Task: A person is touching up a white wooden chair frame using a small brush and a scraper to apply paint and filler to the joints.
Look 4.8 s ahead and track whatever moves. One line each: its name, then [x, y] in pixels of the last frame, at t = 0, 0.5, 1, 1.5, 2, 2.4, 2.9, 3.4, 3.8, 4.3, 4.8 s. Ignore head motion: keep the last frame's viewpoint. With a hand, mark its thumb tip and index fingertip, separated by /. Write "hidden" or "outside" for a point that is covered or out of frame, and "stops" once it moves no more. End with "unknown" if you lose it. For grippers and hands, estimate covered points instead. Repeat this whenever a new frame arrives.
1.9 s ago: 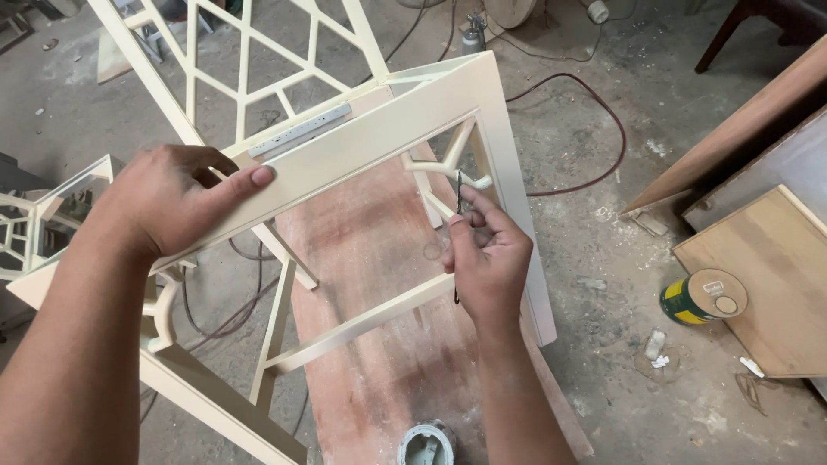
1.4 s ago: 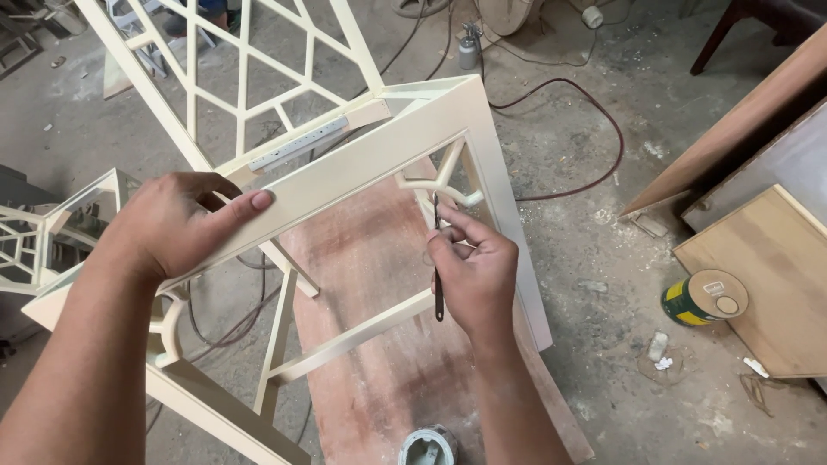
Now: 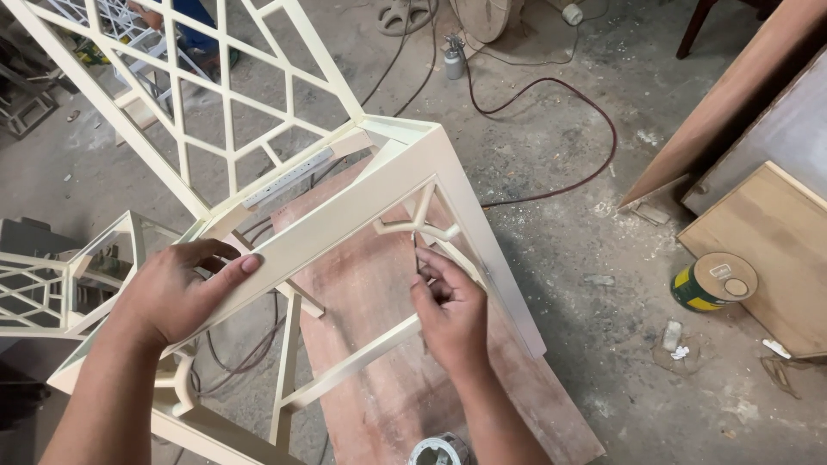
white wooden chair frame: [308, 235] [304, 232] [302, 231] [300, 229] [302, 227] [302, 226] [306, 228] [304, 231] [295, 234] [286, 251] [284, 278]
thin metal scraper blade: [419, 278] [440, 271] [447, 262] [436, 269] [419, 259] [409, 260] [469, 218] [465, 206] [459, 200] [462, 205] [466, 257]
left hand: [260, 255]/[232, 259] [259, 251]/[234, 264] [257, 248]/[239, 260] [253, 246]/[237, 257] [254, 247]/[239, 257] [254, 245]/[240, 254] [261, 246]/[241, 251] [260, 248]/[240, 255] [263, 247]/[232, 249] [264, 256]/[234, 255] [277, 268]/[248, 276]
right hand: [416, 283]/[418, 251] [433, 269]/[427, 245] [442, 258]/[433, 233] [429, 266]/[425, 241] [414, 265]/[418, 239] [408, 271]/[406, 243] [463, 226]/[456, 200] [476, 218]/[449, 197] [465, 214]/[442, 193] [450, 211]/[449, 197] [454, 236]/[464, 262]

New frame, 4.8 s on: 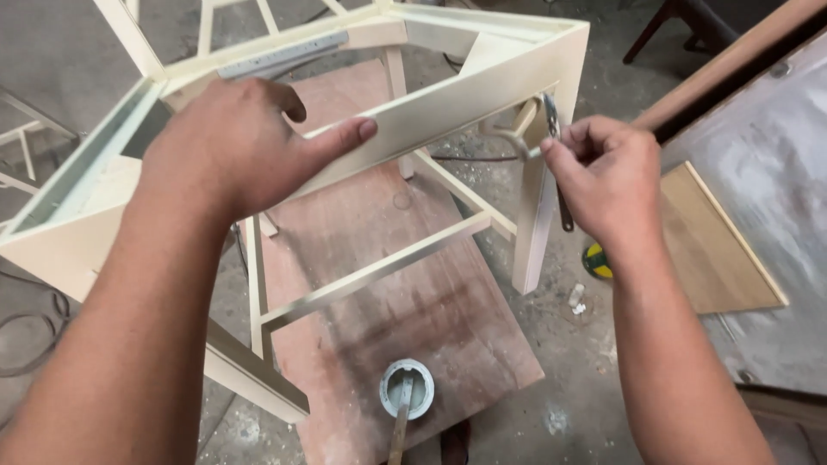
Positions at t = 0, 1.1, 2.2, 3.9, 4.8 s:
white wooden chair frame: [359, 142] [365, 174] [362, 176] hidden hidden
thin metal scraper blade: [558, 161] [554, 172] [556, 169] [542, 168] [535, 166]
left hand: [376, 120]/[294, 135] [386, 138]/[293, 189] [389, 142]/[319, 143] unknown
right hand: [547, 138]/[557, 166] [551, 142]/[559, 170] [563, 151]/[557, 160] [552, 147]/[559, 167] [547, 145]/[555, 167]

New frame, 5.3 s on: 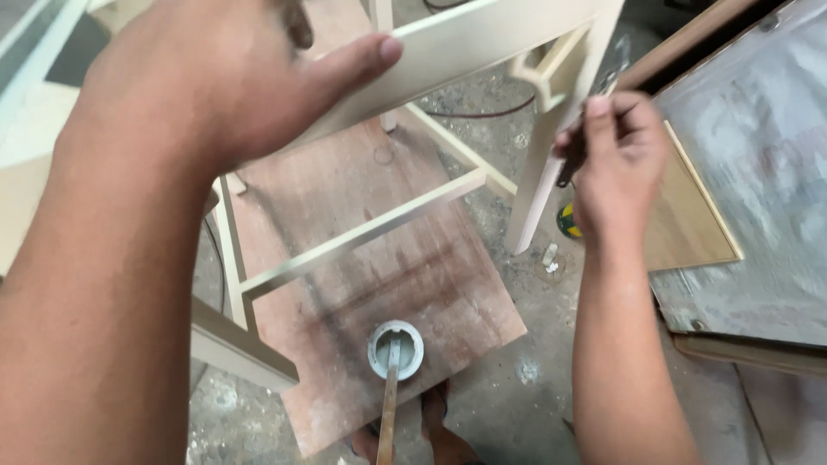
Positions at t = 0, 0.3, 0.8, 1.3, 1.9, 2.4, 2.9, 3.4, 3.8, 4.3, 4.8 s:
white wooden chair frame: [375, 90] [402, 33] outside outside outside outside outside outside outside outside outside
thin metal scraper blade: [593, 112] [584, 86] [560, 44] [551, 14] [558, 16] [546, 18] [552, 23] [566, 30] [552, 28] [548, 29] [545, 44]
left hand: [394, 36]/[286, 73] [392, 4]/[269, 27] outside/[236, 2] outside outside outside/[250, 0] outside outside/[269, 5] stops
right hand: [595, 95]/[589, 110] [587, 81]/[596, 78] [565, 44]/[568, 15] [544, 26]/outside [557, 37]/outside [534, 35]/outside [545, 39]/[562, 1] [563, 47]/[572, 10] [541, 46]/[559, 8] [535, 42]/[564, 4] [541, 44]/[555, 14]

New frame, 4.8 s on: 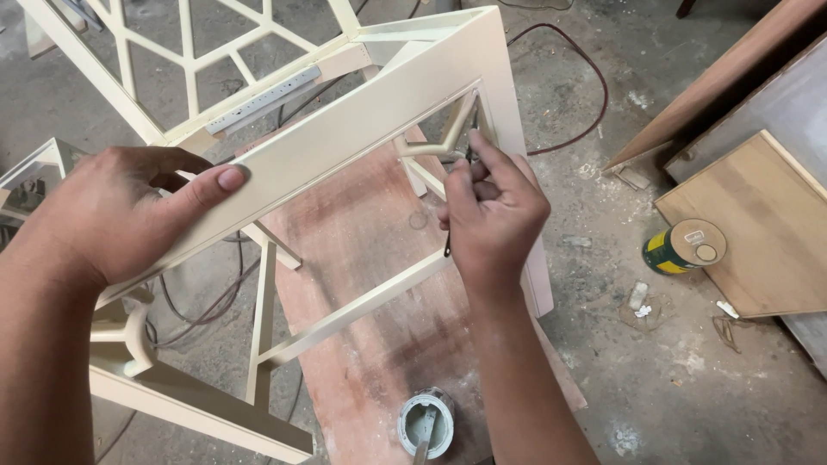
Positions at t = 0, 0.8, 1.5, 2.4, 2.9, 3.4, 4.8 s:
white wooden chair frame: [318, 139] [319, 140] [315, 139] [310, 143] [296, 145] [294, 145] [303, 145]
thin metal scraper blade: [467, 161] [470, 156] [476, 146] [466, 144] [489, 136] stops
left hand: [247, 166]/[217, 187] [245, 166]/[218, 185] [245, 162]/[219, 187] [234, 165]/[210, 180] [227, 161]/[204, 174] [224, 163]/[203, 175] [234, 164]/[212, 180]
right hand: [461, 164]/[471, 134] [462, 157]/[474, 120] [466, 157]/[479, 119] [458, 155]/[474, 120] [484, 146]/[487, 110] [483, 151]/[480, 112] [487, 151]/[480, 113]

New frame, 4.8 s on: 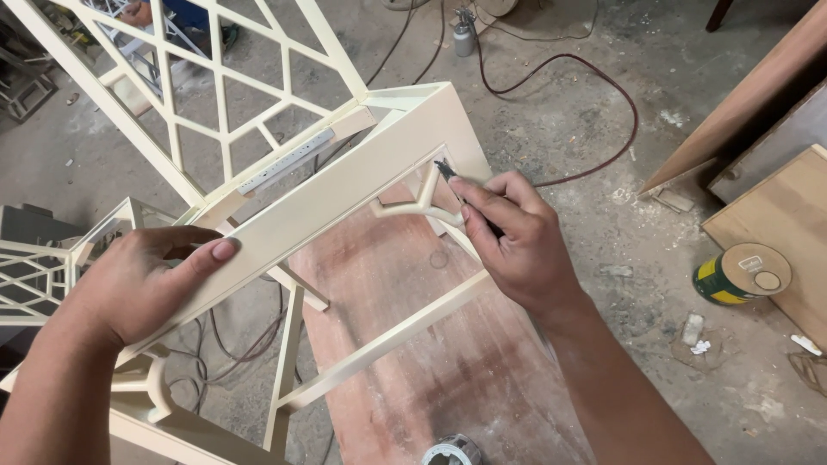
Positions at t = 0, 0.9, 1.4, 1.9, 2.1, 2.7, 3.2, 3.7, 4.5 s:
white wooden chair frame: [301, 214] [302, 212] [299, 206] [300, 209] [301, 212] [300, 245] [301, 251] [306, 261] [304, 267]
thin metal scraper blade: [468, 200] [468, 217] [451, 246] [424, 245] [430, 254] [462, 266] [460, 289] [464, 299] [466, 298]
left hand: [235, 241]/[225, 250] [233, 241]/[225, 250] [233, 233]/[227, 246] [239, 235]/[229, 247] [240, 238]/[231, 249] [254, 267]/[231, 266] [258, 276]/[240, 277] [261, 282]/[235, 278] [266, 282]/[238, 274]
right hand: [467, 211]/[454, 178] [472, 234]/[468, 206] [448, 259]/[453, 235] [421, 253]/[425, 227] [425, 266]/[426, 239] [459, 276]/[449, 244] [456, 297]/[443, 258] [459, 303]/[451, 257] [460, 302]/[457, 264]

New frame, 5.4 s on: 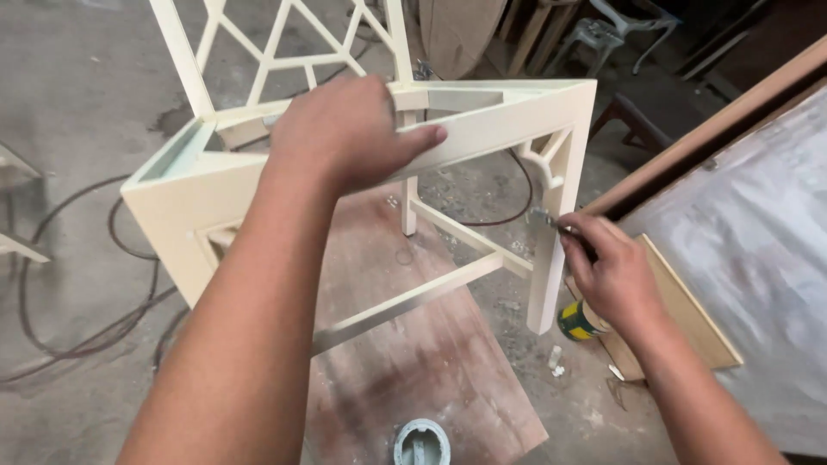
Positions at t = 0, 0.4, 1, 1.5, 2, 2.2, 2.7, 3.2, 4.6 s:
white wooden chair frame: [368, 161] [355, 147] [350, 142] [352, 148] [355, 151] [356, 150] [359, 154] [360, 153] [393, 143]
thin metal scraper blade: [566, 229] [542, 178] [551, 140] [538, 169] [540, 156] [544, 156] [533, 161] [530, 178] [556, 150]
left hand: [448, 125]/[376, 132] [441, 112]/[386, 98] [439, 109]/[386, 100] [442, 114]/[394, 100] [445, 118]/[400, 105] [445, 119]/[402, 106] [448, 121]/[409, 105] [450, 120]/[410, 103] [449, 119]/[383, 115]
right hand: [563, 240]/[559, 220] [543, 188]/[535, 169] [570, 152]/[541, 133] [542, 181]/[549, 185] [544, 165]/[556, 182] [549, 170]/[555, 185] [537, 175]/[542, 189] [540, 172]/[536, 189] [557, 160]/[546, 143]

